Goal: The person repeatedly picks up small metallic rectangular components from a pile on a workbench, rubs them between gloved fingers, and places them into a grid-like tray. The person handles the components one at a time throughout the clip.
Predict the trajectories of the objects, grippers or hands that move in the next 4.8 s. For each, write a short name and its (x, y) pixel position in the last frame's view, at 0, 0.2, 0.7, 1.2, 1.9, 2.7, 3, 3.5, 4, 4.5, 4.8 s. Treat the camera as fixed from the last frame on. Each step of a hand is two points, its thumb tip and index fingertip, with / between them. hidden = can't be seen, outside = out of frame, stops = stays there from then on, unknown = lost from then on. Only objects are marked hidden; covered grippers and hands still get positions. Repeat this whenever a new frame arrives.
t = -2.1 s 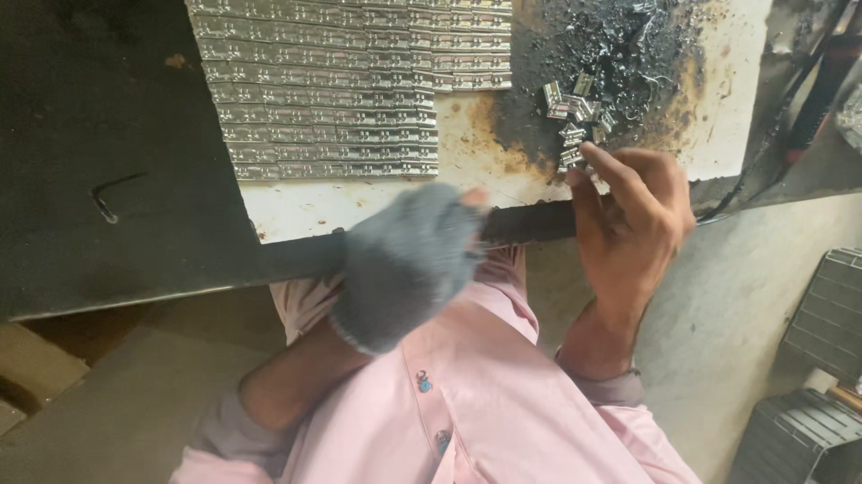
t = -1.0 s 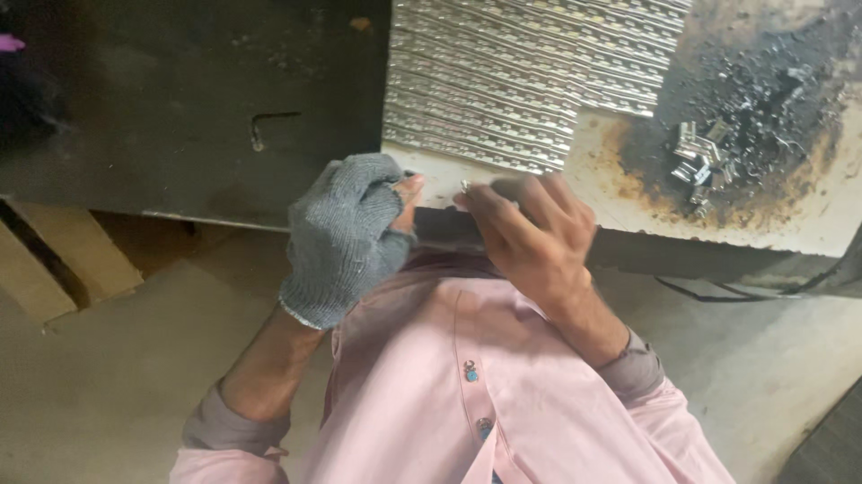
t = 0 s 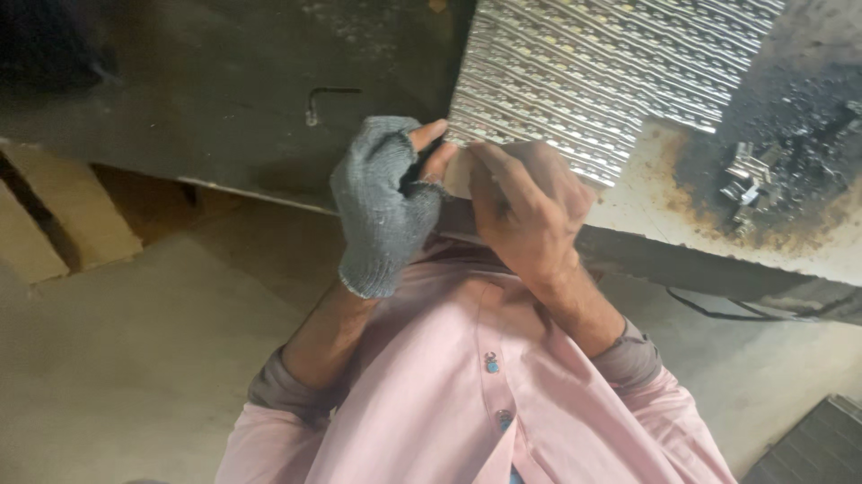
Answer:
small metal clip: hidden hidden (732, 210) (745, 229) (506, 161) stops
small metal clip: hidden hidden hidden hidden hidden hidden hidden (516, 201) (527, 179) (522, 163) (520, 167)
small metal clip: hidden hidden hidden hidden hidden (738, 236) (740, 246) (568, 217) (544, 189) (537, 169) (535, 173)
left hand: (457, 143)/(438, 121) (450, 150)/(440, 130) (708, 209)/(696, 208) (740, 213)/(747, 206) (485, 187)/(500, 145) (658, 245)/(663, 235) (733, 191)/(740, 184) (498, 220)/(521, 188) (523, 200)/(526, 183) (513, 185)/(529, 155) (533, 201)/(540, 186)
right hand: (481, 161)/(479, 141) (522, 202)/(530, 183) (723, 221)/(747, 213) (740, 228)/(769, 227) (516, 184)/(515, 166) (722, 241)/(751, 234) (737, 254)/(760, 250) (574, 233)/(577, 218) (551, 208)/(557, 196) (540, 187)/(545, 170) (684, 211)/(700, 205)

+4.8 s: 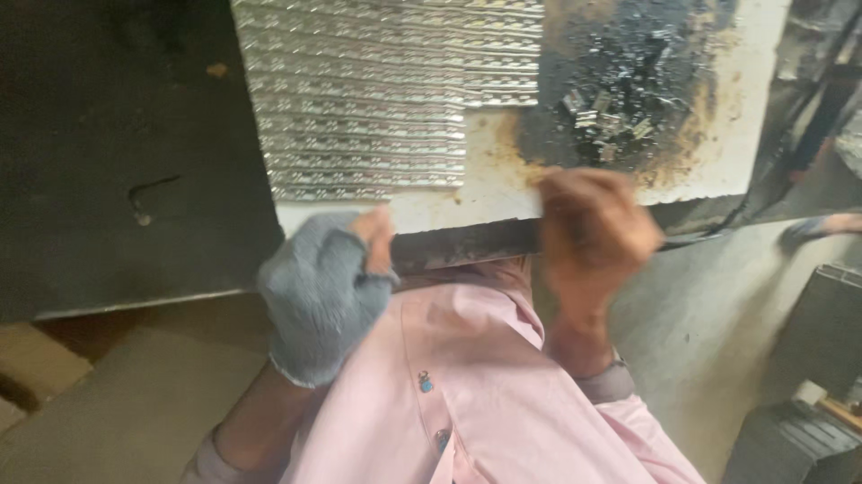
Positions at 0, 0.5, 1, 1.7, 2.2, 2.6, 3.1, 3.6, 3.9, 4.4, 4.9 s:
small metal clip: hidden hidden (422, 214) (402, 194) (399, 193) (399, 193) (399, 193) (399, 193) (399, 193) (399, 193) hidden
small metal clip: hidden (618, 178) (443, 208) (419, 191) (417, 194) (417, 194) (417, 194) (417, 194) (417, 194) (417, 194) hidden
small metal clip: hidden hidden hidden hidden hidden (552, 183) (458, 202) (452, 194) (452, 194) (452, 195) hidden
small metal clip: hidden hidden hidden hidden hidden hidden hidden hidden (625, 125) (489, 176) (351, 227)
left hand: (385, 221)/(378, 208) (585, 141)/(588, 130) (411, 250)/(414, 224) (398, 207)/(399, 183) (575, 100)/(573, 92) (521, 224)/(534, 201) (433, 229)/(444, 206) (430, 223)/(442, 184) (547, 205)/(561, 173) (601, 165)/(614, 147) (310, 231)/(308, 219)
right hand: (542, 180)/(549, 171) (611, 180)/(629, 176) (469, 225)/(456, 207) (441, 218)/(428, 193) (613, 143)/(610, 129) (573, 187)/(570, 178) (487, 220)/(470, 198) (471, 205)/(480, 176) (621, 140)/(631, 115) (631, 171)/(643, 161) (371, 230)/(362, 215)

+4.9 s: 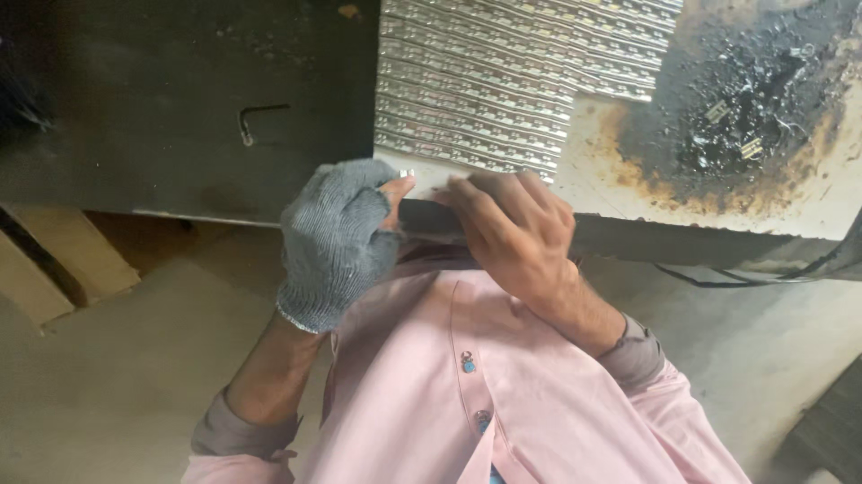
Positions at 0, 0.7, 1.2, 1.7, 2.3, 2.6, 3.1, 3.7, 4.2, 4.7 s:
small metal clip: (407, 175) (387, 162) stops
small metal clip: (439, 192) (408, 165) stops
small metal clip: (717, 112) (717, 112) (717, 112) (717, 112) (592, 146) (532, 163) (436, 190) (424, 166) hidden hidden
small metal clip: (752, 148) (752, 148) (752, 148) (751, 168) (751, 188) (572, 217) (454, 188) (445, 171) hidden hidden
left hand: (400, 188)/(403, 174) (386, 176)/(384, 156) (384, 159)/(364, 134) (389, 177)/(370, 157) (719, 129)/(732, 117) (537, 232)/(546, 213) (423, 221)/(443, 180) (419, 180)/(424, 147) (412, 178)/(414, 160) (392, 199)/(385, 180)
right hand: (453, 200)/(454, 182) (435, 180)/(419, 158) (423, 170)/(431, 132) (757, 153)/(780, 134) (740, 206)/(769, 190) (576, 218)/(588, 206) (478, 206)/(463, 188) (460, 189)/(456, 171) (526, 208)/(538, 185) outside

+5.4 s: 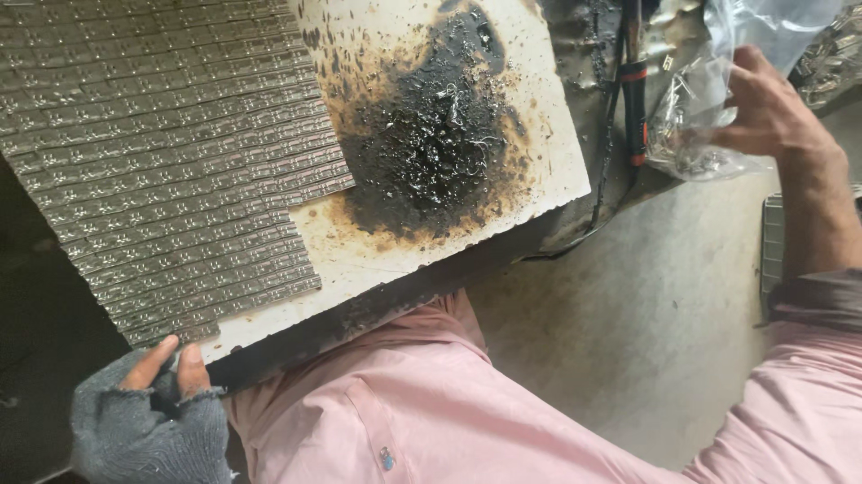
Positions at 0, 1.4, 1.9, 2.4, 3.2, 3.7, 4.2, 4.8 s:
clear plastic bag of metal clips: (721, 101) (636, 106) stops
small metal clip: hidden hidden hidden hidden (260, 336) (242, 318) (229, 316) (225, 319)
small metal clip: hidden hidden hidden (419, 170) (347, 274) (248, 319) (235, 312) (242, 314)
left hand: (193, 363)/(172, 350) (170, 369)/(149, 365) (387, 243)/(373, 242) (377, 231)/(372, 227) (263, 360)/(257, 337) (263, 342)/(245, 319) (263, 339)/(231, 307) (398, 217)/(383, 223)
right hand: (649, 133)/(682, 59) (662, 62)/(651, 60) (399, 225)/(382, 174) (462, 167)/(429, 165) (377, 256)/(354, 263) (289, 314)/(265, 314) (291, 309)/(248, 300) (438, 201)/(439, 194)

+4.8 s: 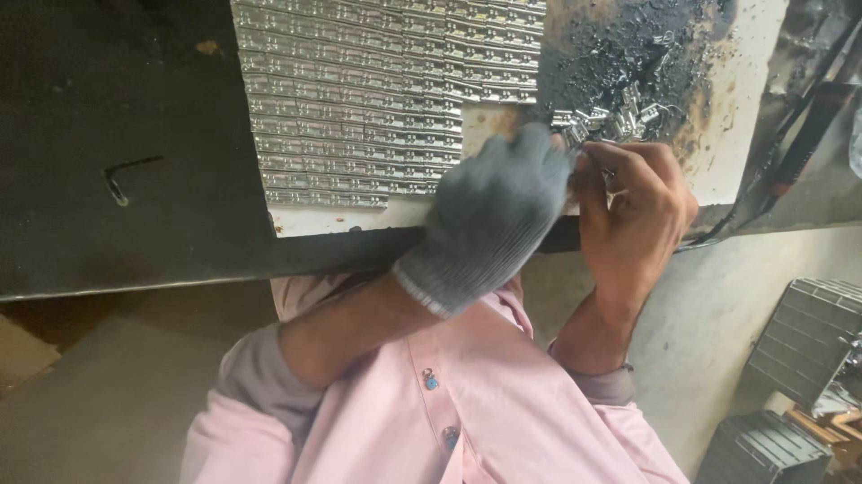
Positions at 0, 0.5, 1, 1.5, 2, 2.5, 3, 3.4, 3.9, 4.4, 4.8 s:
small metal clip: hidden (436, 229) (399, 207) (392, 205) (392, 205) (392, 205) (392, 205) (392, 205) hidden hidden hidden
small metal clip: (578, 151) (465, 224) (414, 207) (411, 205) (411, 205) (411, 205) (411, 205) (411, 205) hidden hidden hidden
small metal clip: hidden hidden hidden (565, 172) (597, 184) (585, 177) (600, 169) (607, 176) (523, 192) (445, 206) (433, 204)
small metal clip: hidden hidden hidden hidden hidden hidden hidden hidden (629, 160) (460, 210) (452, 213)
left hand: (561, 160)/(541, 161) (416, 259)/(434, 219) (398, 247)/(401, 199) (486, 244)/(502, 213) (566, 163)/(569, 146) (585, 168)/(583, 157) (584, 165)/(594, 150) (584, 186)/(608, 161) (471, 247)/(481, 227) (433, 233)/(443, 211) (432, 236)/(423, 213)
right hand: (585, 160)/(594, 152) (481, 232)/(477, 216) (437, 221)/(421, 204) (564, 194)/(587, 173) (596, 199)/(613, 189) (595, 176)/(603, 164) (598, 172)/(622, 151) (594, 184)/(617, 172) (626, 171)/(627, 153) (481, 222)/(468, 202) (475, 227)/(462, 204)

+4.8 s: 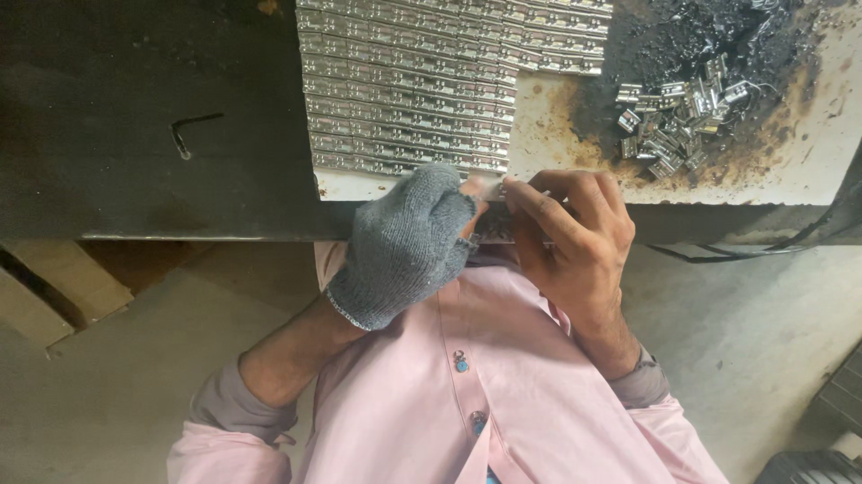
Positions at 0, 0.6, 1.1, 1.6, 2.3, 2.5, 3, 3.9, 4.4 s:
small metal clip: hidden hidden hidden hidden hidden (383, 190) (367, 182) (363, 171) (358, 167)
small metal clip: hidden hidden hidden hidden (629, 168) (496, 207) (391, 175) (385, 170) (376, 169)
left hand: (477, 214)/(470, 189) (487, 206)/(501, 173) (470, 208)/(486, 160) (510, 220)/(525, 180) (557, 239)/(584, 200) (391, 207)/(356, 179) (356, 199)/(314, 180) (340, 182)/(312, 166) (335, 180)/(311, 155)
right hand: (523, 208)/(512, 182) (525, 207)/(515, 183) (516, 202)/(503, 174) (611, 166)/(625, 150) (637, 179)/(642, 165) (498, 213)/(499, 201) (393, 195)/(364, 182) (371, 190)/(353, 175) (361, 209)/(347, 176)

